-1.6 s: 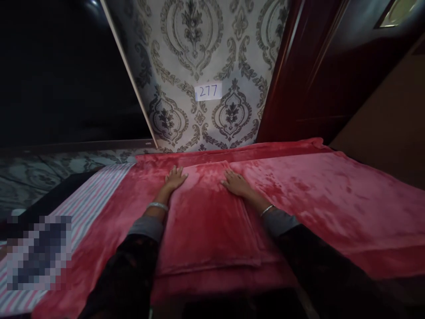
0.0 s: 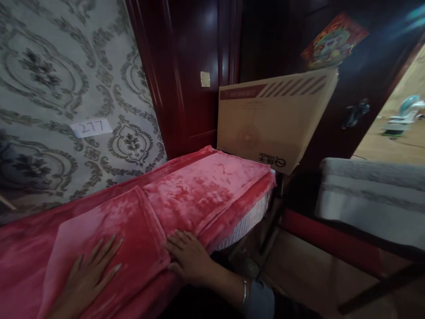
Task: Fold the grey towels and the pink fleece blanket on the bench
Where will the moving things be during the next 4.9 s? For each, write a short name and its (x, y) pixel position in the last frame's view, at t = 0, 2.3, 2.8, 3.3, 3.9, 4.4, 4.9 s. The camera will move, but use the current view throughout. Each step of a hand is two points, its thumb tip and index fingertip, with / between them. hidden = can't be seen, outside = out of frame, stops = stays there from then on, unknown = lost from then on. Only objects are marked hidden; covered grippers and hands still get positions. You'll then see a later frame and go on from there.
pink fleece blanket: (166, 208) hidden hidden (170, 203) (158, 226) (159, 223) (161, 223)
left hand: (112, 267)/(119, 245) (160, 206)/(158, 200) (155, 201)/(157, 201) (134, 196)/(150, 194) (148, 198)/(152, 197) (161, 177)/(154, 176) unknown

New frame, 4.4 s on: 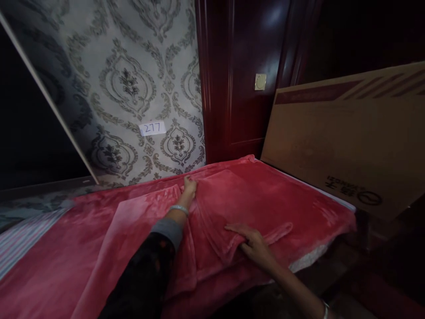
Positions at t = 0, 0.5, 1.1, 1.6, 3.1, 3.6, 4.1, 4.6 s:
right hand: (243, 245)/(225, 228) (241, 257)/(219, 237) (234, 252)/(222, 239) (251, 242)/(242, 230) (227, 178)/(226, 170) (222, 184)/(222, 178) stops

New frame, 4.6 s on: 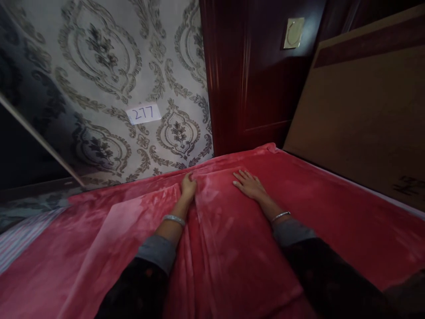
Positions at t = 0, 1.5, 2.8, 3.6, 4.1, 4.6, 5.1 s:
left hand: (195, 180)/(193, 172) (241, 224)/(230, 200) outside/(205, 301) (183, 318)/(194, 313) outside outside outside
right hand: (233, 181)/(234, 173) (254, 203)/(249, 190) (278, 317)/(261, 276) (208, 284)/(199, 264) (194, 260)/(190, 247) (198, 248)/(196, 250) (189, 238)/(188, 220)

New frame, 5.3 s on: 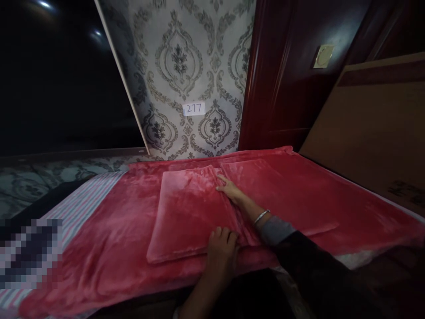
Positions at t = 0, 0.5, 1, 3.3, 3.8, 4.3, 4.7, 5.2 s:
left hand: (233, 243)/(238, 237) (232, 255)/(240, 245) (211, 179)/(209, 173) (168, 198)/(167, 195) (172, 188)/(167, 182) (173, 197)/(166, 186) (168, 198)/(161, 187) (230, 193)/(231, 179)
right hand: (218, 189)/(214, 177) (219, 191)/(213, 181) (211, 237)/(210, 213) (212, 238)/(210, 212) (218, 195)/(214, 181) (222, 205)/(219, 188) (236, 204)/(230, 192) (234, 223)/(231, 208)

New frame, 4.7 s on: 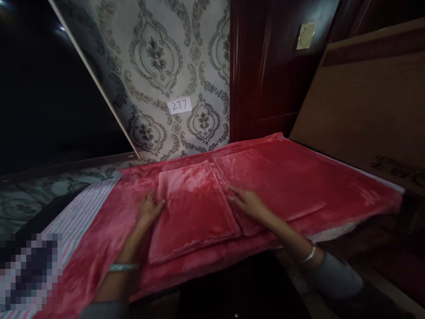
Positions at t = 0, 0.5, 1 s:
left hand: (165, 199)/(156, 190) (223, 188)/(224, 174) (231, 188)/(229, 177)
right hand: (230, 197)/(224, 187) (230, 215)/(227, 201) (250, 200)/(242, 189)

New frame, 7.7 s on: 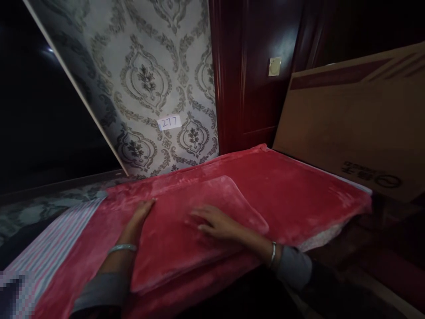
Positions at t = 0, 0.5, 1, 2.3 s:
right hand: (199, 226)/(189, 214) (224, 186)/(225, 177) (219, 185)/(220, 177) (225, 204)/(225, 192)

